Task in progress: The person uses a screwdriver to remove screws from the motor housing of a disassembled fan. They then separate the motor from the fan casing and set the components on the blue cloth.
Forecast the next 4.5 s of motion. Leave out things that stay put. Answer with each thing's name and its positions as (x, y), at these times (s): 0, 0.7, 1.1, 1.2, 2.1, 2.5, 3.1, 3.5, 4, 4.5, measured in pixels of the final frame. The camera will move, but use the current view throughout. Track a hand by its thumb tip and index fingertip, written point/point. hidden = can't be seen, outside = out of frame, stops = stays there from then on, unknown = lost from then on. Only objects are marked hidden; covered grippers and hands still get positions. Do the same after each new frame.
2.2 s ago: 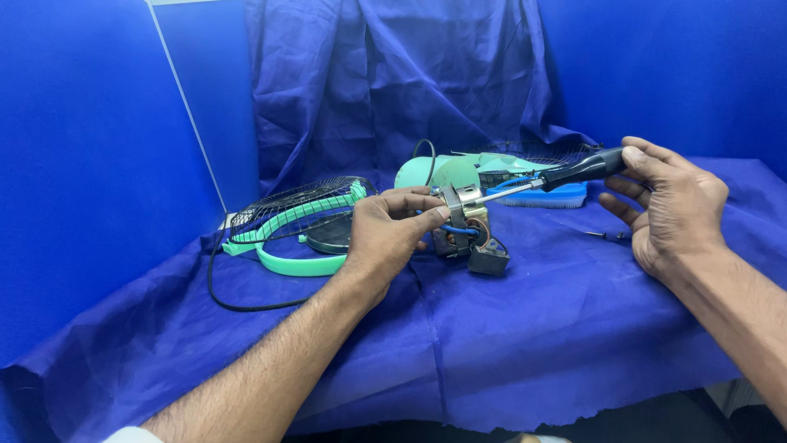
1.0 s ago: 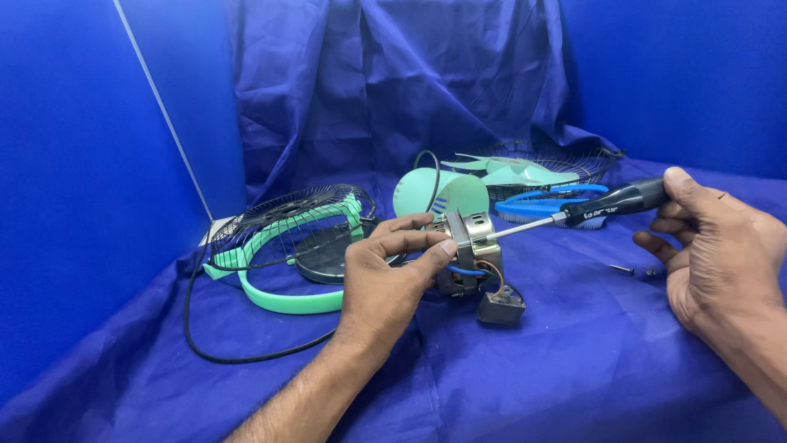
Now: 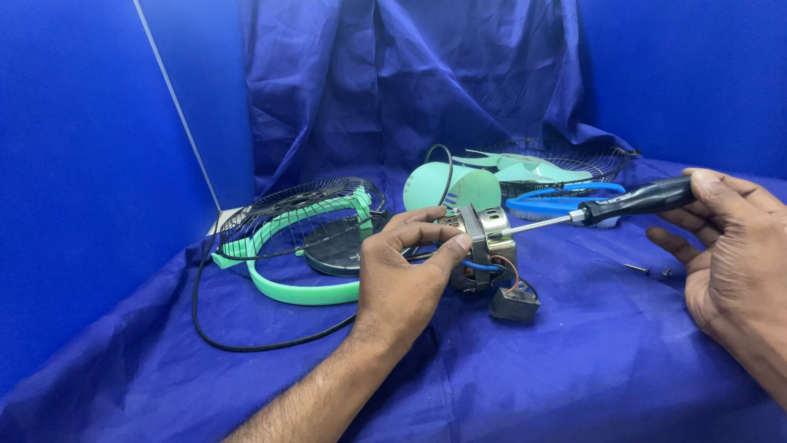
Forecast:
right hand: (707, 182)/(700, 184) (692, 174)/(688, 188) (710, 182)/(692, 183) (708, 174)/(695, 187) (694, 168)/(683, 189) (701, 181)/(675, 166) (700, 180)/(689, 177) (713, 167)/(713, 178) (709, 182)/(706, 177) (721, 177)/(711, 173)

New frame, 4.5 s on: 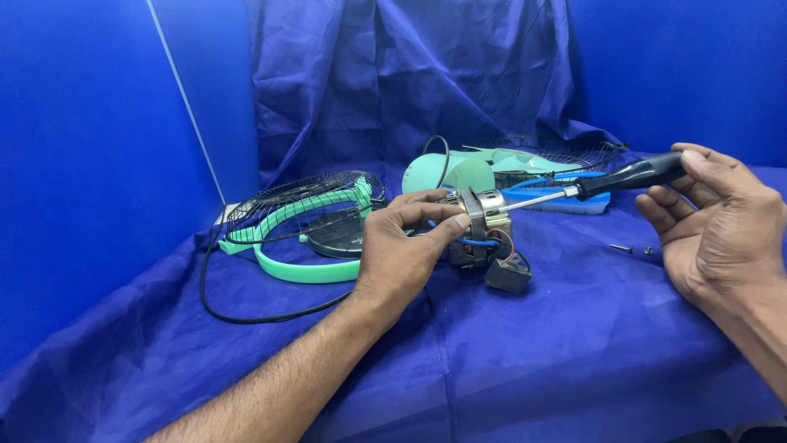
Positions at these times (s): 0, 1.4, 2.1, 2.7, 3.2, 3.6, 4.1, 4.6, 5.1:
right hand: (697, 157)/(689, 153) (680, 153)/(673, 163) (680, 155)/(667, 159) (675, 147)/(670, 164) (681, 149)/(668, 160) (684, 148)/(672, 162) (686, 137)/(676, 173) (696, 151)/(673, 158) (691, 157)/(668, 163)

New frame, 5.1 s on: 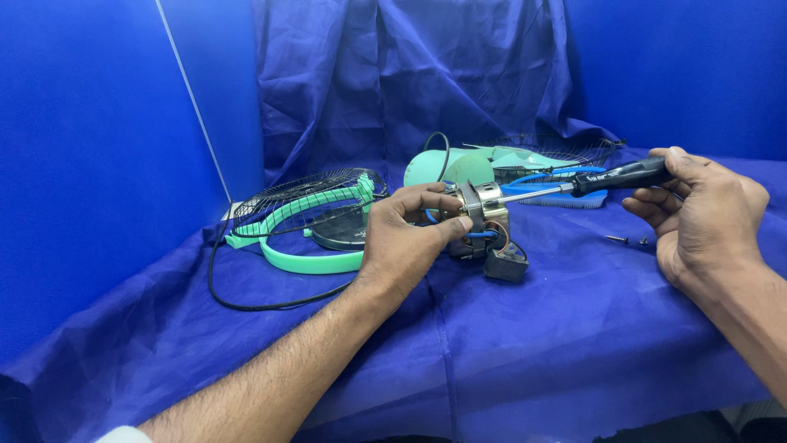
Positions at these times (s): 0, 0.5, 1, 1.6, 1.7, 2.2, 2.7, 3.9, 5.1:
black-handled screwdriver: (584, 183) (583, 184) (583, 186) (588, 180) (587, 179) (628, 161) (591, 188) (569, 225) (549, 217)
left hand: (465, 224)/(459, 210) (464, 219)/(458, 210) (465, 218)/(459, 209) (466, 216)/(460, 210) (466, 218)/(460, 209) (444, 225)/(442, 202) (436, 225)/(436, 200) (436, 225)/(446, 217) (469, 224)/(419, 176)
right hand: (679, 150)/(657, 156) (667, 148)/(655, 161) (662, 132)/(652, 171) (658, 142)/(636, 165) (657, 139)/(634, 164) (717, 136)/(691, 159) (626, 182)/(635, 177) (573, 226)/(575, 218) (550, 212)/(553, 195)

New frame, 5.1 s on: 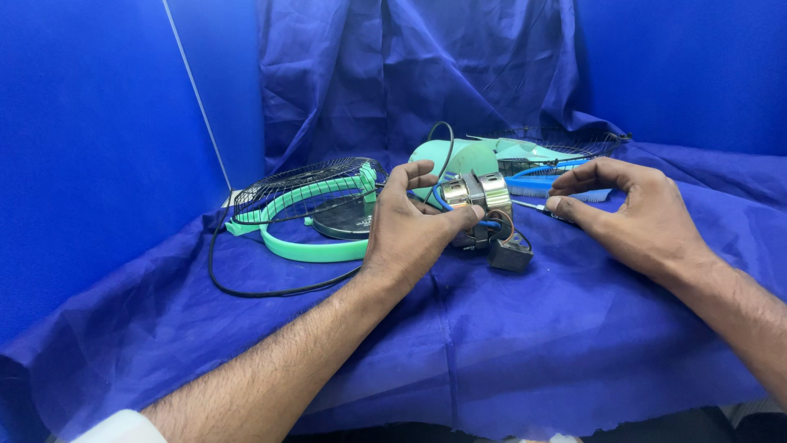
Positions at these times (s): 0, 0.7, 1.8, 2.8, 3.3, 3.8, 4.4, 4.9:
metal fan motor with capacitor: (478, 207) (481, 205) (506, 180) (506, 196) (508, 205) (509, 200) (490, 180) (491, 181)
left hand: (474, 216)/(423, 166) (472, 231)/(443, 171) (492, 194)/(457, 177) (493, 165)/(497, 201) (510, 182)/(498, 203) (514, 189)/(492, 218) (508, 180)/(470, 195) (515, 192)/(461, 184)
right hand: (556, 206)/(560, 189) (497, 232)/(501, 165) (525, 160)/(511, 161) (510, 142)/(503, 173) (492, 156)/(493, 156) (519, 120)/(524, 120) (523, 144)/(531, 162) (497, 171)/(496, 173)

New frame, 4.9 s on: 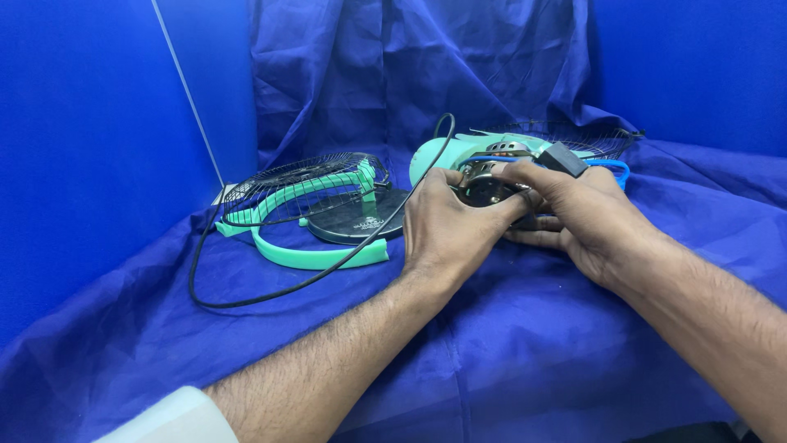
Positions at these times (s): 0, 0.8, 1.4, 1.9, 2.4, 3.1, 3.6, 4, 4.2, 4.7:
metal fan motor with capacitor: (498, 182) (497, 189) (496, 185) (516, 165) (514, 167) stops
mint green motor casing: (445, 158) (446, 151) (448, 154) (457, 148) (461, 154) (458, 153) stops
black power cord: (289, 289) (307, 192) (312, 194) (279, 225) (295, 268) stops
left hand: (525, 196)/(465, 185) (444, 116)/(414, 134) (446, 111)/(456, 136) (450, 111)/(467, 127) (452, 116)/(456, 143) (445, 118)/(442, 145) (446, 119)/(443, 145) stops
right hand: (506, 172)/(504, 173) (502, 169)/(507, 166) (515, 166)/(509, 178) (550, 146)/(530, 152) (544, 152)/(529, 154) (543, 155)/(530, 156) stops

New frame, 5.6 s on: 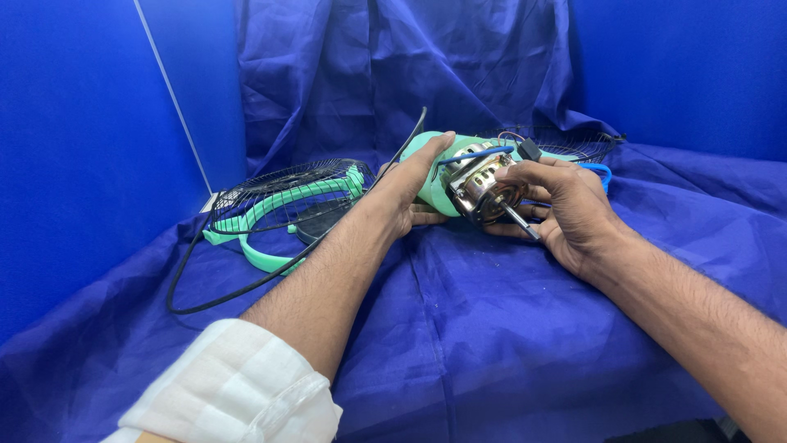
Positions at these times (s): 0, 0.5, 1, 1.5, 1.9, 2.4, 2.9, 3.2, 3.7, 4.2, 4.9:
metal fan motor with capacitor: (483, 183) (482, 183) (479, 187) (478, 195) (473, 197) (482, 195) (500, 193) (501, 193) (497, 192) (494, 194) (489, 196)
mint green motor casing: (437, 171) (437, 171) (437, 171) (435, 174) (435, 176) (441, 175) (450, 174) (452, 173) (450, 176) (446, 173) (442, 172)
black power cord: (299, 258) (301, 256) (310, 243) (311, 250) (313, 247) (316, 247) (319, 213) (323, 206) (320, 232) (317, 239) (316, 243)
left hand: (449, 134)/(433, 161) (452, 135)/(436, 160) (458, 137)/(435, 164) (461, 144)/(433, 175) (447, 142)/(415, 178) (445, 144)/(415, 180) (447, 155)/(419, 170) (449, 144)/(415, 153) (467, 159)/(447, 168) (466, 171)/(434, 153) (466, 166)/(433, 158)
right hand: (502, 172)/(503, 168) (504, 171)/(505, 167) (494, 178)/(502, 168) (485, 171)/(517, 169) (480, 179)/(535, 157) (503, 168)/(550, 155) (482, 202)/(559, 151) (479, 212)/(555, 147) (478, 213)/(556, 145) (472, 212)/(541, 147) (532, 181)/(538, 171)

